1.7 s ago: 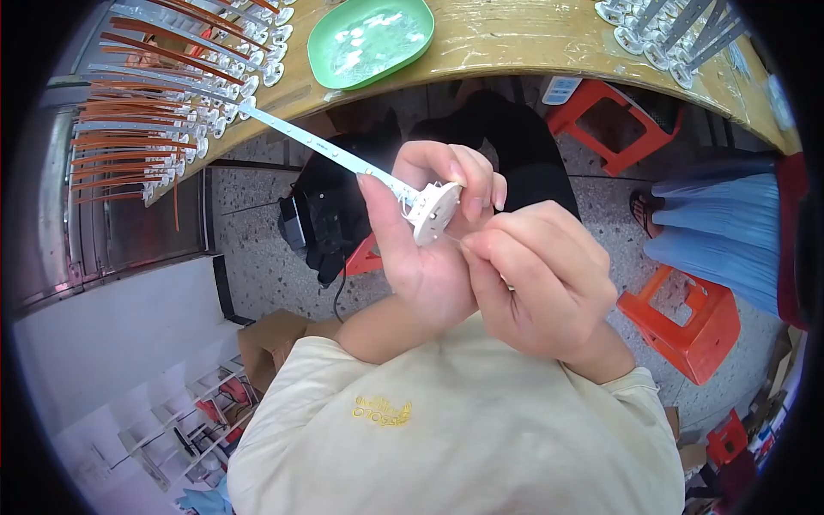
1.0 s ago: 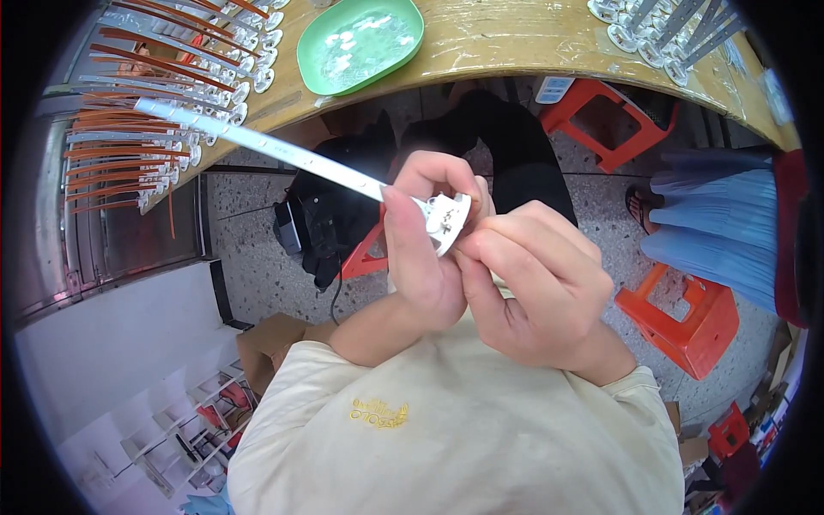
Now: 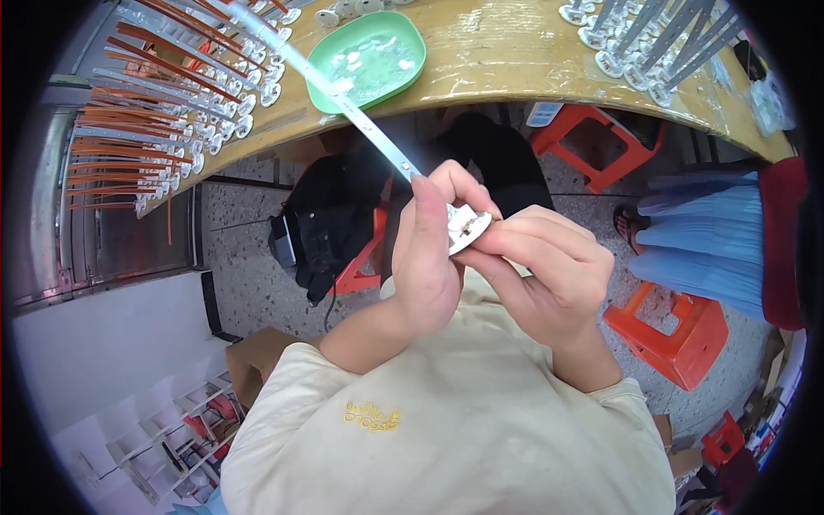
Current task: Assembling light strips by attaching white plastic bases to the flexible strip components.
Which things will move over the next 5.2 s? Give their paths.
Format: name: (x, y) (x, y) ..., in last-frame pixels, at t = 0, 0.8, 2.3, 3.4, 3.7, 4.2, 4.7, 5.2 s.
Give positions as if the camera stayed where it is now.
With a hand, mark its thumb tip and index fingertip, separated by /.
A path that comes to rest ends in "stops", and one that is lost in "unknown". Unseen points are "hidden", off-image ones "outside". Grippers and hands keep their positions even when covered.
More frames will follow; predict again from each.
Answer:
LED strip with white round base: (354, 118) (389, 62) outside outside stops
LED strip with white round base: hidden hidden hidden (575, 38) (482, 74) (397, 120) (335, 136) (310, 144)
left hand: (394, 174)/(482, 214) (413, 128)/(480, 192) (360, 206)/(388, 226) (472, 231)/(473, 193) (487, 271)/(516, 251) (443, 311)/(444, 296) (398, 316)/(384, 298) (395, 301)/(378, 278)
right hand: (469, 255)/(480, 235) (461, 224)/(471, 185) outside (540, 107)/(545, 107) (483, 192)/(483, 197) (443, 135)/(447, 154) (366, 65)/(370, 58) (385, 49)/(387, 45)

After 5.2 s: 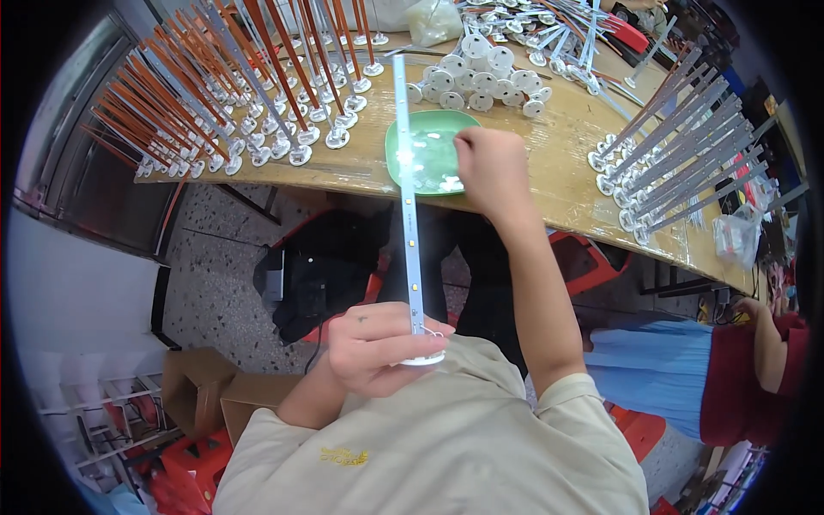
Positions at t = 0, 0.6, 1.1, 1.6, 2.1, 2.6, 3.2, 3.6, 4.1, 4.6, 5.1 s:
LED strip with white round base: (409, 212) (501, 230) (506, 227) (522, 221) (522, 208) (572, 59) (495, 48) hidden hidden hidden hidden
LED strip with white round base: hidden hidden hidden hidden (676, 175) (676, 175) (676, 175) (677, 179) (615, 210) (471, 209) (400, 218)
left hand: (439, 358)/(445, 338) (550, 298)/(579, 257) (544, 296)/(582, 269) (533, 304)/(583, 275) (533, 320)/(584, 292) (562, 111)/(582, 93) (494, 56)/(496, 50) (577, 107)/(586, 86) (533, 357)/(574, 354) (466, 364)/(483, 361) (412, 363)/(421, 349)
right hand: (463, 148)/(463, 144) (585, 307)/(595, 301) (571, 315)/(586, 311) (557, 324)/(577, 316) (555, 326)/(572, 322) (594, 302)/(604, 297) (628, 233)/(635, 232) (634, 218)/(639, 216) (572, 317)/(574, 317) (531, 207)/(531, 200) (434, 144)/(437, 136)

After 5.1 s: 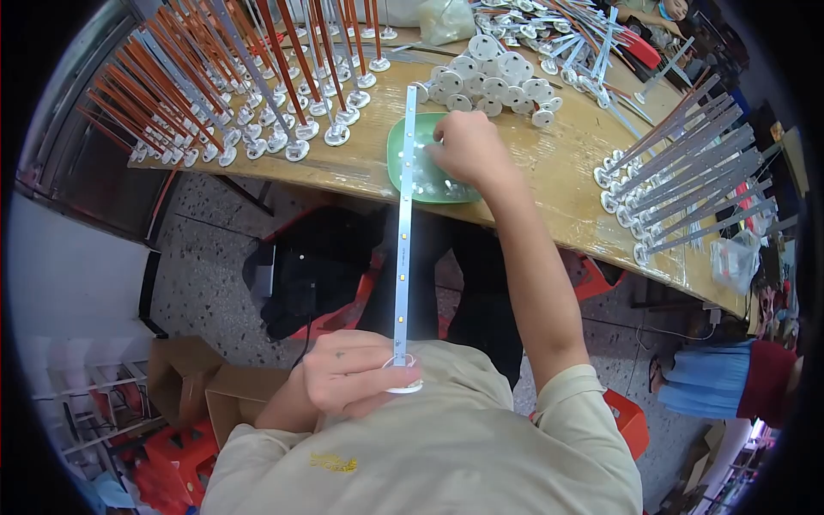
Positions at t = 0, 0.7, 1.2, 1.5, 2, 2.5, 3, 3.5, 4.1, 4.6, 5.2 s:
LED strip with white round base: (404, 238) (403, 240) (488, 224) (523, 209) (542, 241) (545, 254) (524, 241) (572, 275) (583, 316) (626, 327) (631, 344)
small clear plastic tab: hidden hidden (480, 175) hidden hidden hidden (516, 352) (540, 356) (545, 347) (538, 360) (528, 376)
left hand: (404, 378)/(415, 367) (414, 378)/(425, 371) (458, 353)/(474, 349) (509, 334)/(522, 319) (526, 359)/(539, 337) (512, 371)/(539, 356) (515, 355)/(533, 332) (524, 368)/(557, 326) (527, 366)/(552, 317) (517, 391)/(550, 337) (517, 408)/(548, 351)
right hand: (437, 148)/(441, 140) (446, 152)/(443, 146) (489, 177)/(488, 175) (519, 316)/(522, 312) (523, 355)/(532, 347) (518, 361)/(530, 356) (520, 354)/(529, 350) (544, 355)/(557, 350) (539, 348)/(562, 346) (527, 369)/(550, 369) (531, 383)/(549, 372)

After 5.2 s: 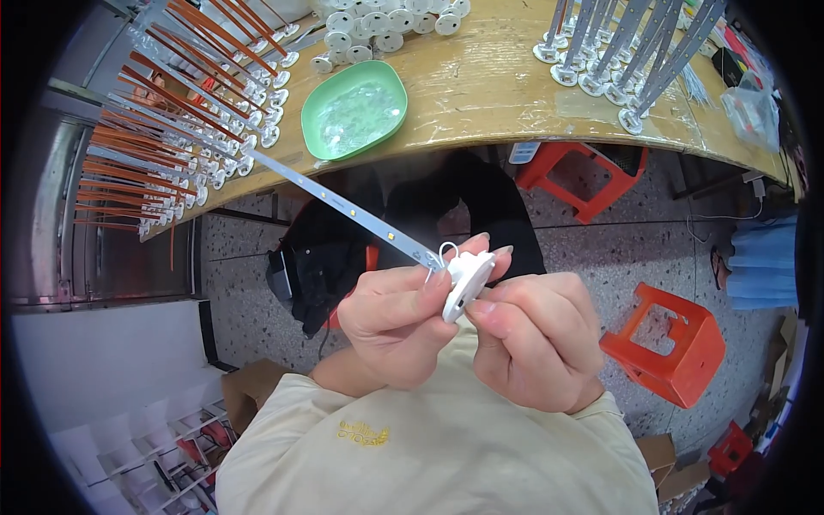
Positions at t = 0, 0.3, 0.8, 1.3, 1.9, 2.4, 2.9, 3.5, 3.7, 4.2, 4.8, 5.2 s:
LED strip with white round base: (358, 215) (394, 186) (361, 85) outside outside hidden hidden hidden hidden hidden hidden hidden
LED strip with white round base: (669, 64) (669, 64) (669, 64) (669, 64) (669, 64) (684, 87) (440, 150) (317, 193) (317, 181) (301, 170) (421, 187) (450, 202)
small clear plastic tab: hidden hidden hidden hidden hidden hidden hidden hidden hidden (433, 133) (492, 297) (497, 294)
left hand: (445, 349)/(450, 266) (441, 362)/(442, 255) (387, 277)/(397, 200) outside outside (505, 236)/(541, 220) (486, 346)/(526, 338) (421, 343)/(414, 333) (417, 333)/(408, 318) (425, 318)/(416, 302) (497, 304)/(463, 265) (482, 298)/(443, 260)
right hand: (485, 313)/(480, 295) (472, 330)/(483, 304) (542, 141)/(549, 144) (496, 84)/(503, 86) (519, 81)/(525, 82) (642, 124)/(644, 127) (498, 292)/(501, 283) (382, 128)/(373, 108) (378, 122)/(376, 113) (437, 127)/(432, 112) (502, 296)/(506, 283) (504, 295)/(512, 283)

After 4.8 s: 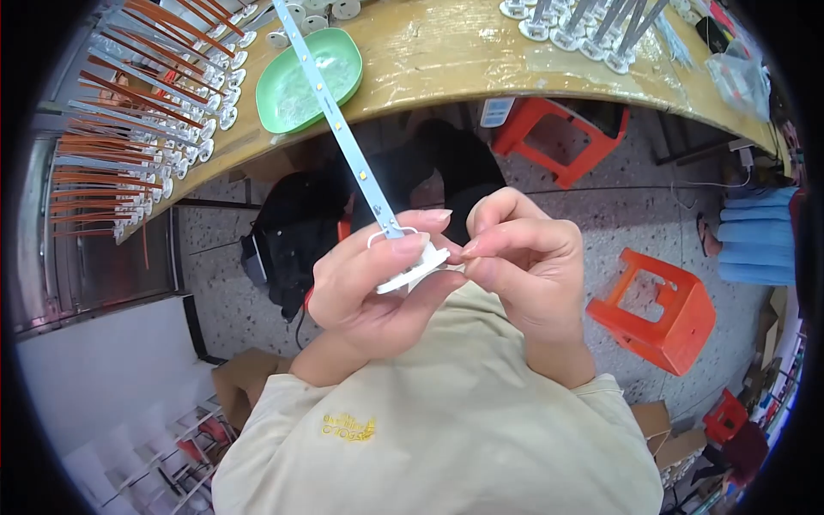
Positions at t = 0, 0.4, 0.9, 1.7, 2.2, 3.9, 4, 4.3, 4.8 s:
LED strip with white round base: (345, 139) (398, 158) (345, 148) (398, 162) (239, 4) hidden hidden hidden hidden
LED strip with white round base: hidden hidden hidden hidden hidden (438, 63) (422, 66) (362, 127) (336, 144)
small clear plastic tab: (455, 265) (462, 262) (459, 249) (420, 274) hidden hidden hidden hidden hidden
left hand: (463, 274)/(415, 230) (446, 268)/(392, 226) (397, 271)/(384, 179) (424, 302)/(406, 207) (343, 190)/(339, 146) (439, 286)/(459, 265) (435, 291)/(453, 270) (410, 303)/(403, 290) (372, 318)/(363, 308)
right hand: (467, 264)/(470, 248) (470, 263)/(478, 249) (473, 260)/(485, 244) (436, 276)/(448, 258) (477, 48)/(482, 46) (436, 210)/(442, 224) (429, 215)/(436, 230) (383, 245)/(392, 253) (353, 265)/(364, 274)

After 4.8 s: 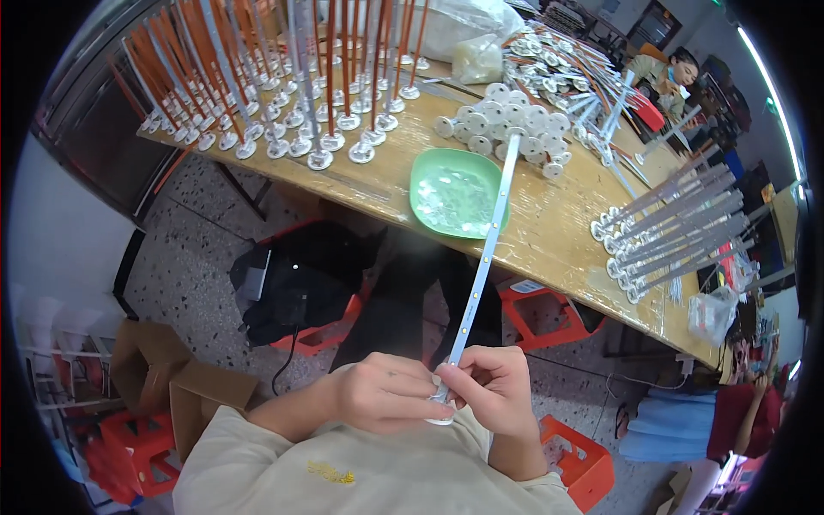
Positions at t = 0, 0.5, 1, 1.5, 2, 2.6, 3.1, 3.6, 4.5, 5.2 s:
LED strip with white round base: (482, 277) (475, 261) (415, 279) (419, 266) (412, 265) (404, 261) (416, 265) (435, 267) (519, 293) (518, 301)
small clear plastic tab: hidden hidden hidden hidden hidden hidden (450, 192) (487, 221) (526, 396) (526, 397)
left hand: (432, 411)/(448, 405) (419, 404)/(434, 395) (399, 422)/(400, 414) (403, 401)/(411, 395) (406, 401)/(411, 395) (398, 397)/(406, 393) (407, 396)/(413, 391) (428, 393)/(436, 388) (500, 402)/(521, 354) (495, 399)/(516, 340)
right hand: (442, 368)/(444, 377) (431, 357)/(432, 370) (454, 181)/(464, 177) (470, 177)/(469, 173) (462, 197)/(453, 192) (442, 211)/(444, 210) (456, 194)/(457, 189) (497, 221)/(496, 214) (521, 404)/(533, 392) (523, 399)/(540, 396)

